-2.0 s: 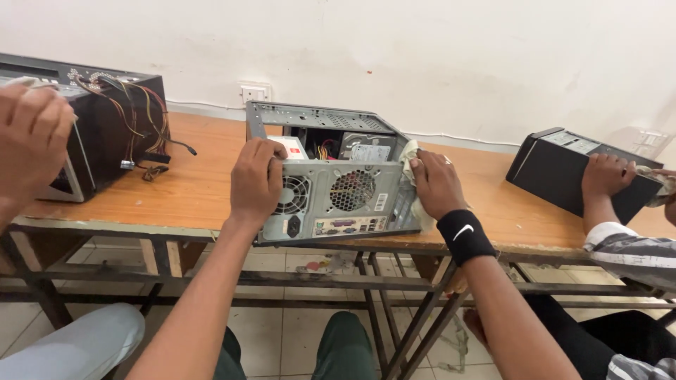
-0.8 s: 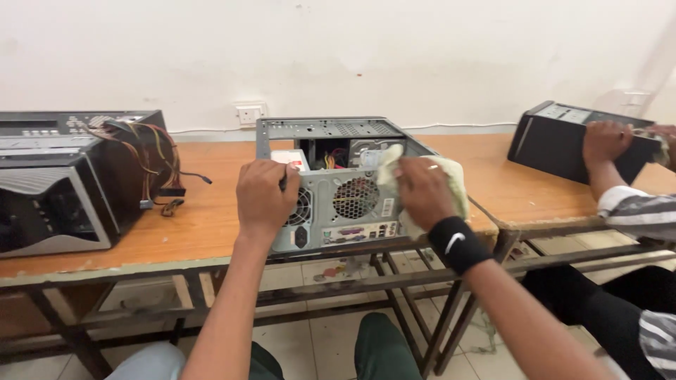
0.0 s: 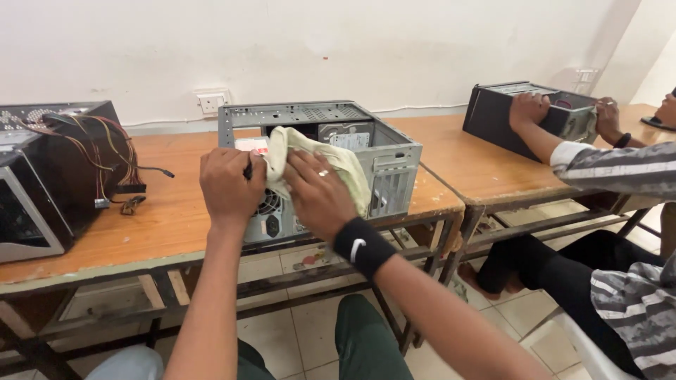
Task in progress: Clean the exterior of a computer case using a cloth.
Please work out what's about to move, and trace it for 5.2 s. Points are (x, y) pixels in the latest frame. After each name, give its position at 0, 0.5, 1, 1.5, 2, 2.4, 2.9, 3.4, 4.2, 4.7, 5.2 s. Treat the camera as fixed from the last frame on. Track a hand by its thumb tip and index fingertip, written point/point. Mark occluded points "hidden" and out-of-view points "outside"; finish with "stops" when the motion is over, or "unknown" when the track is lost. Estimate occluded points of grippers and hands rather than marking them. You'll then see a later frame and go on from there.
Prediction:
pale green cleaning cloth: (317, 165) (371, 174) (363, 192) (387, 165) (391, 162) (375, 239) (381, 234) (380, 245) (412, 199) (403, 214) (343, 245)
right hand: (292, 182)/(285, 159) (366, 179)/(371, 163) (368, 178)/(376, 163) (380, 192)/(387, 165) (391, 177)/(394, 163) (394, 209)/(410, 191) (385, 232)/(386, 216) (390, 228)/(390, 213) (421, 166)/(425, 166) (409, 179)/(418, 174) (346, 230)/(356, 212)

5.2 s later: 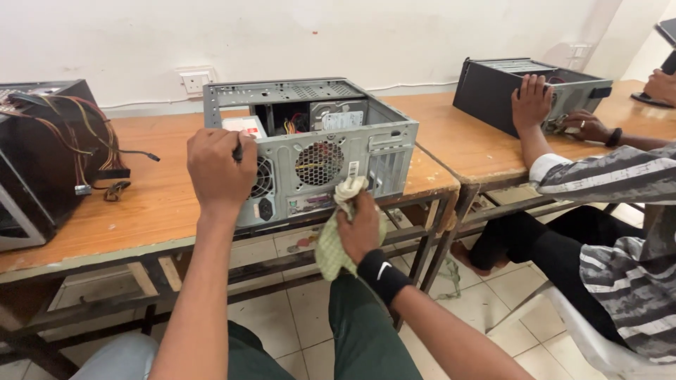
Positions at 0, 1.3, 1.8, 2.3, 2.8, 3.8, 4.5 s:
pale green cleaning cloth: (338, 227) (364, 216) (356, 220) (293, 227) (377, 199) (352, 225) (299, 238)
right hand: (340, 211)/(351, 194) (372, 193)/(370, 190) (353, 217)/(361, 205) (297, 226)/(299, 206) (388, 185)/(403, 181) (358, 235)/(363, 214) (304, 246)/(301, 210)

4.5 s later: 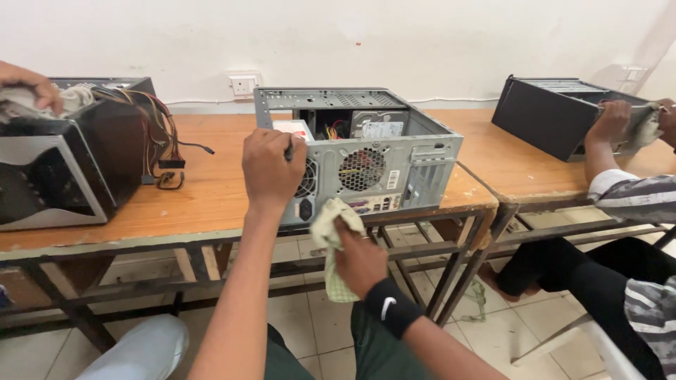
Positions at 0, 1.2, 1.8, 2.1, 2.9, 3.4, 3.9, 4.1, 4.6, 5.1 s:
pale green cleaning cloth: (335, 241) (378, 241) (403, 213) (307, 223) (335, 226) (416, 197) (307, 233) (336, 224) (467, 176) (333, 203)
right hand: (338, 250)/(339, 214) (380, 254)/(389, 228) (405, 209)/(422, 192) (325, 234)/(321, 215) (347, 219)/(342, 201) (419, 207)/(420, 184) (330, 237)/(310, 209) (352, 211)/(343, 193) (467, 161)/(505, 146) (329, 221)/(314, 192)

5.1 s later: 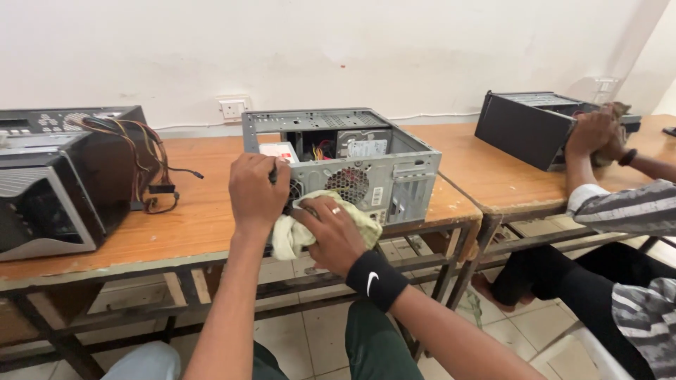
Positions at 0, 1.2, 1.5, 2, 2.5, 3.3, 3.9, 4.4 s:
pale green cleaning cloth: (317, 222) (304, 192) (393, 183) (388, 182) (295, 177) (350, 172) (383, 199) (304, 247)
left hand: (281, 160)/(279, 165) (274, 158)/(277, 167) (277, 159)/(278, 175) (279, 158)/(279, 172) (278, 158)/(278, 173) (277, 159)/(277, 172) (282, 166)/(282, 167) (267, 168)/(279, 164)
right hand: (315, 238)/(298, 212) (314, 185)/(305, 165) (397, 168)/(391, 163) (400, 156)/(399, 153) (287, 192)/(289, 156) (351, 186)/(356, 154) (380, 211)/(391, 194) (320, 260)/(307, 243)

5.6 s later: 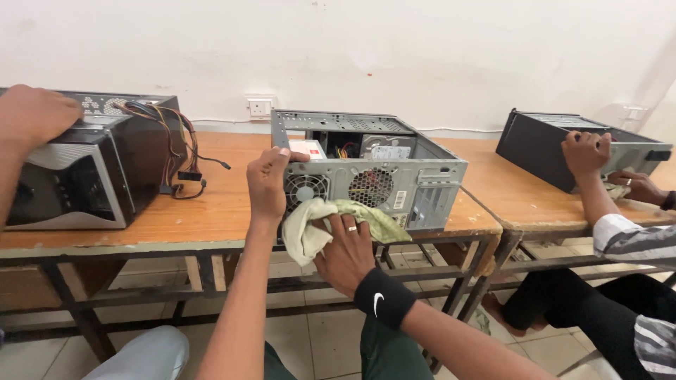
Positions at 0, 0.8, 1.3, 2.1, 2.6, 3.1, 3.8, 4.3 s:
pale green cleaning cloth: (327, 224) (333, 212) (294, 240) (292, 164) (383, 181) (383, 173) (355, 187) (292, 220)
left hand: (283, 151)/(302, 159) (285, 154)/(303, 163) (286, 153)/(303, 161) (266, 143)/(273, 124) (277, 146)/(290, 141) (281, 163)/(296, 152) (287, 157)/(299, 153) (282, 154)/(295, 156)
right hand: (316, 252)/(315, 221) (309, 230)/(308, 201) (314, 258)/(303, 234) (291, 187)/(286, 155) (384, 195)/(386, 164) (381, 190)/(392, 156) (343, 213)/(358, 179) (316, 231)/(287, 207)

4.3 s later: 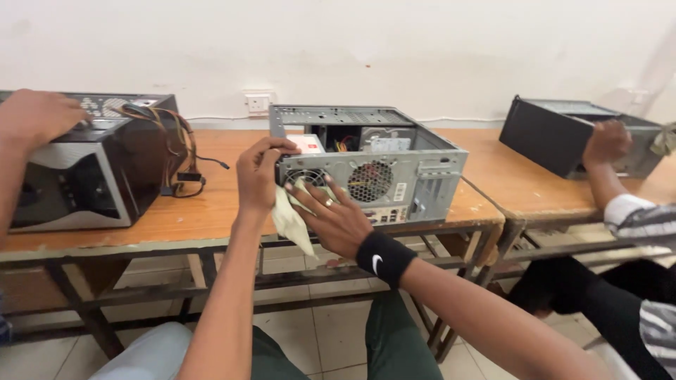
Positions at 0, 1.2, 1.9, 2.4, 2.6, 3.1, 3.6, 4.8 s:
pale green cleaning cloth: (293, 215) (289, 261) (408, 242) (323, 250) (307, 256) (411, 209) (345, 203) (316, 163)
left hand: (278, 149)/(292, 150) (272, 152)/(294, 149) (290, 162)/(294, 153) (289, 161)/(296, 155) (288, 157)/(296, 155) (286, 158)/(295, 158) (284, 158)/(295, 157) (277, 147)/(287, 149)
right hand: (317, 226)/(287, 203) (293, 260)/(271, 250) (426, 244)/(410, 232) (324, 241)/(321, 229) (311, 226)/(298, 215) (408, 201)/(422, 191) (353, 193)/(367, 165) (322, 153)/(326, 154)

